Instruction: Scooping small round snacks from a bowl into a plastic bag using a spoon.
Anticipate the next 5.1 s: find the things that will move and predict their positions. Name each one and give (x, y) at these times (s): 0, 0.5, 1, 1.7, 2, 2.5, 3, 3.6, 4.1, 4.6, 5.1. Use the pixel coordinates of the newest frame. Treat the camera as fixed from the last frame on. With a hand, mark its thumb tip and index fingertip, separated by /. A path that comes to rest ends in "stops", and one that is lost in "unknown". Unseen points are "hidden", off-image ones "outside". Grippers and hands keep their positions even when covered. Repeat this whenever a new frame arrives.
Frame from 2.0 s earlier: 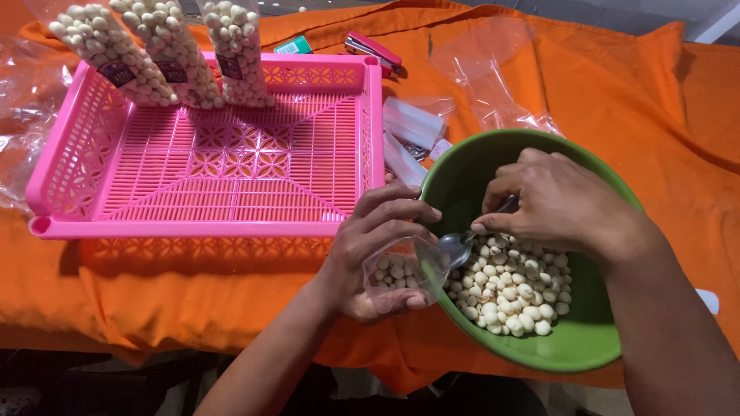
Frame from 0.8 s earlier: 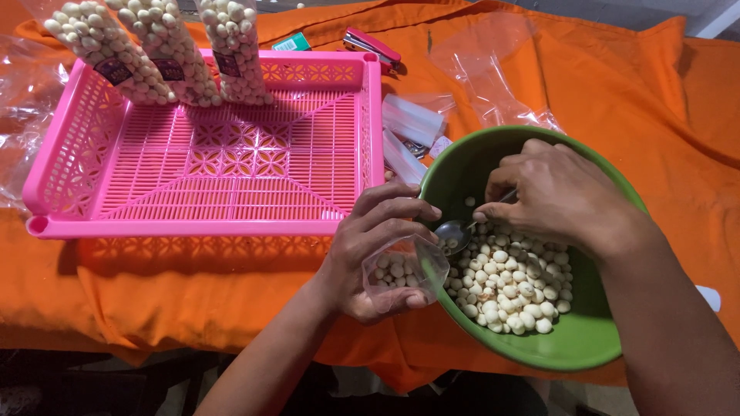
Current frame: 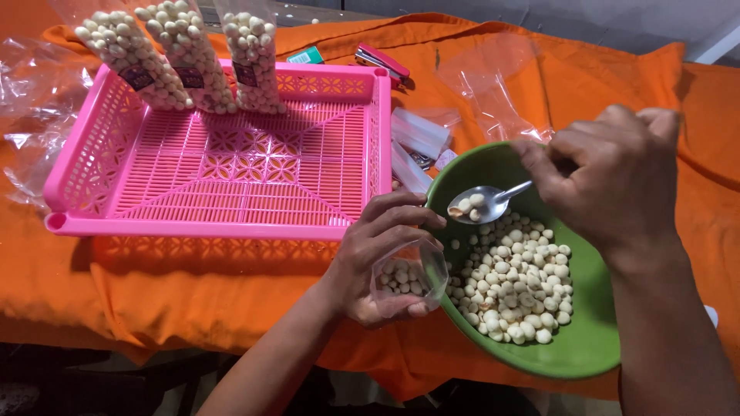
metal spoon: (495, 200) (461, 228) (445, 226) (473, 221) (465, 245) (467, 240) (500, 205) (472, 200) (463, 235) (465, 256) (473, 240)
left hand: (423, 308)/(435, 249) (413, 327)/(433, 231) (413, 327)/(435, 226) (418, 315)/(437, 249) (416, 311)/(437, 249) (420, 313)/(439, 251) (420, 315)/(436, 251) (419, 314)/(438, 246) (421, 308)/(437, 251) stops
right hand: (513, 141)/(564, 179) (507, 163)/(554, 220) (496, 177)/(532, 198) (502, 209)/(503, 188) (487, 231)/(489, 209) (482, 226)/(495, 213) (533, 128)/(581, 185) (539, 147)/(575, 184) (488, 219)/(491, 195) (475, 237)/(491, 220) (485, 223)/(507, 214)

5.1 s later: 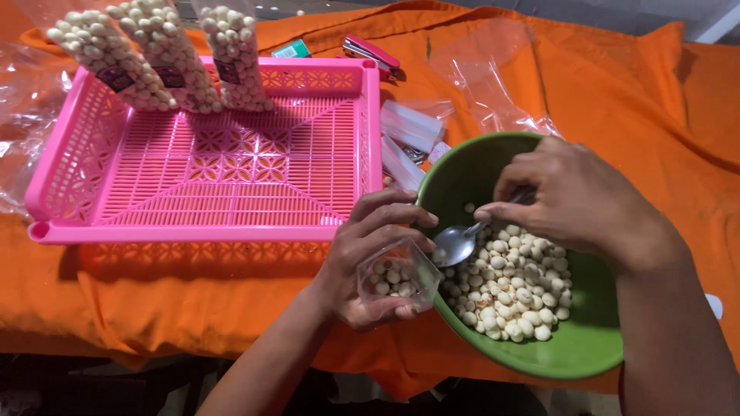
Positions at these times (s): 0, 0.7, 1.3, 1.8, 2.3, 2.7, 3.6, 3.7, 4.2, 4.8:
metal spoon: (467, 236) (457, 216) (483, 199) (463, 248) (461, 243) (461, 231) (480, 204) (488, 199) (439, 226) (486, 203)
left hand: (412, 314)/(431, 252) (410, 312)/(423, 238) (413, 311)/(427, 251) (418, 307)/(430, 252) (417, 310)/(429, 252) (419, 310)/(429, 254) (417, 311)/(428, 252) (414, 314)/(427, 252) (413, 317)/(426, 229) (415, 314)/(429, 248)
right hand: (479, 218)/(502, 208) (511, 154)/(563, 206) (507, 197)/(536, 175) (477, 241)/(480, 208) (473, 233)/(489, 213) (482, 225)/(498, 199) (496, 172)/(536, 173) (507, 143)/(559, 168) (493, 158)/(548, 214) (495, 158)/(547, 159)

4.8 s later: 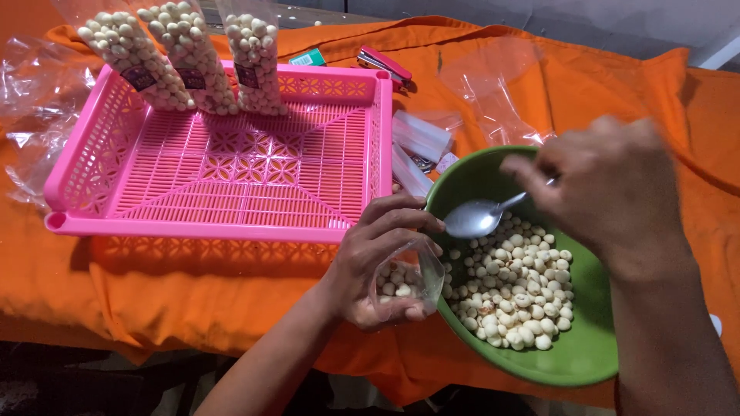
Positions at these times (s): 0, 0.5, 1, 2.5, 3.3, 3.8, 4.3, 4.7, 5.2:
metal spoon: (491, 213) (468, 248) (463, 254) (465, 248) (473, 220) (482, 198) (482, 226) (468, 248) (469, 251)
right hand: (502, 169)/(552, 173) (476, 228)/(485, 200) (470, 227)/(483, 205) (468, 219)/(496, 209) (536, 149)/(583, 211) (530, 133)/(582, 187) (505, 210)/(512, 198) (489, 236)/(495, 214) (486, 234)/(497, 223)

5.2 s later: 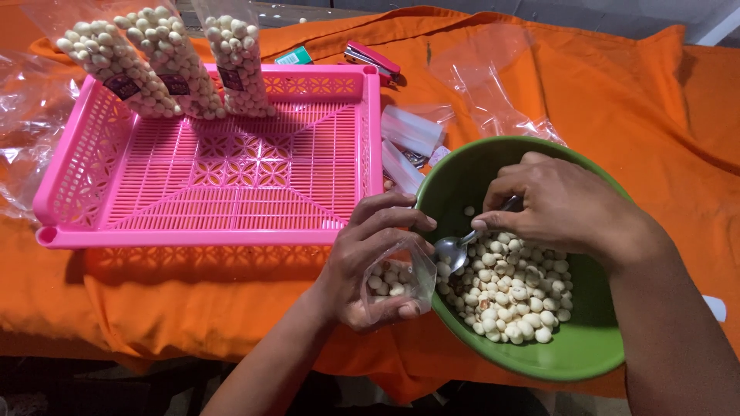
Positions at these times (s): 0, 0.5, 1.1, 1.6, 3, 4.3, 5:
metal spoon: (462, 245) (488, 208) (424, 230) (476, 201) (461, 229) (494, 187) (461, 250)
left hand: (413, 311)/(428, 252) (412, 316)/(425, 255) (411, 313)/(425, 234) (409, 313)/(427, 250) stops
right hand: (478, 226)/(490, 215) (505, 154)/(557, 178) (470, 171)/(529, 217) (537, 119)/(591, 180) (471, 203)/(502, 200) (523, 128)/(571, 164) (472, 237)/(481, 208)

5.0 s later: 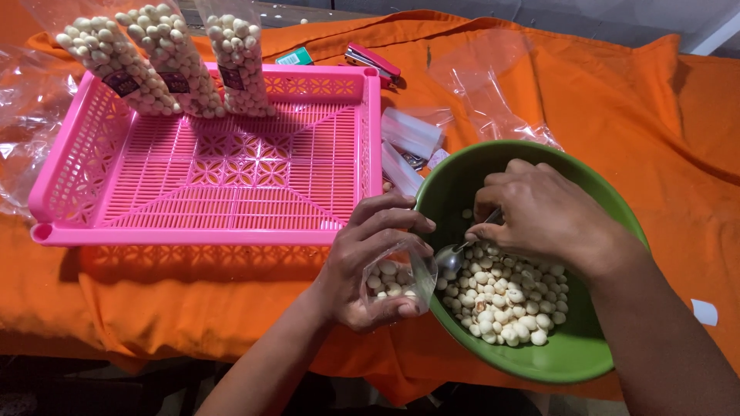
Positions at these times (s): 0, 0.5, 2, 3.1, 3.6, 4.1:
metal spoon: (458, 252) (462, 258) (471, 215) (462, 258) (483, 215) (431, 223)
right hand: (469, 239)/(479, 211) (471, 241)/(487, 223) (485, 203)/(514, 194) (463, 223)/(497, 217) (526, 133)/(577, 199) (458, 179)/(538, 218)

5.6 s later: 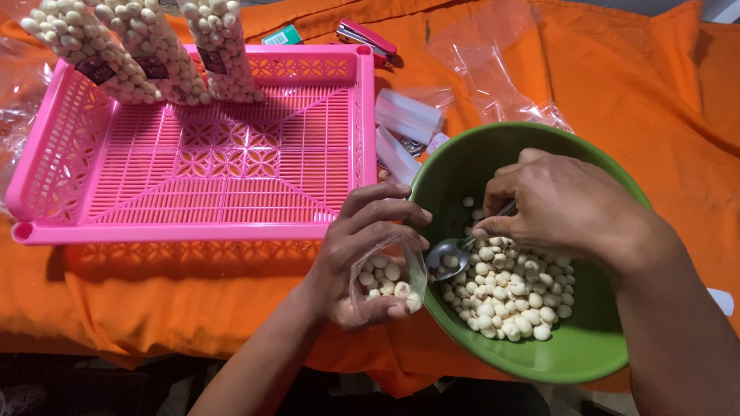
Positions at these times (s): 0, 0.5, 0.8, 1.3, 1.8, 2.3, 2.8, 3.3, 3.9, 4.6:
metal spoon: (460, 250) (479, 186) (489, 184) (426, 216) (429, 220) (469, 207) (456, 247) (458, 256) (479, 182) (420, 230)
left hand: (402, 315)/(423, 249) (403, 312)/(421, 251) (399, 315)/(422, 248) (403, 310)/(418, 239) (402, 310)/(422, 221) (404, 309)/(422, 249) (404, 310)/(421, 250) (408, 312)/(423, 251) (403, 310)/(422, 251) (398, 315)/(423, 231)
right hand: (476, 236)/(493, 216) (502, 151)/(544, 164) (551, 99)/(607, 184) (484, 150)/(539, 202) (468, 188)/(537, 188) (490, 196)/(509, 175) (471, 236)/(477, 206) (460, 241)/(479, 213) (499, 141)/(551, 153) (461, 175)/(527, 205)

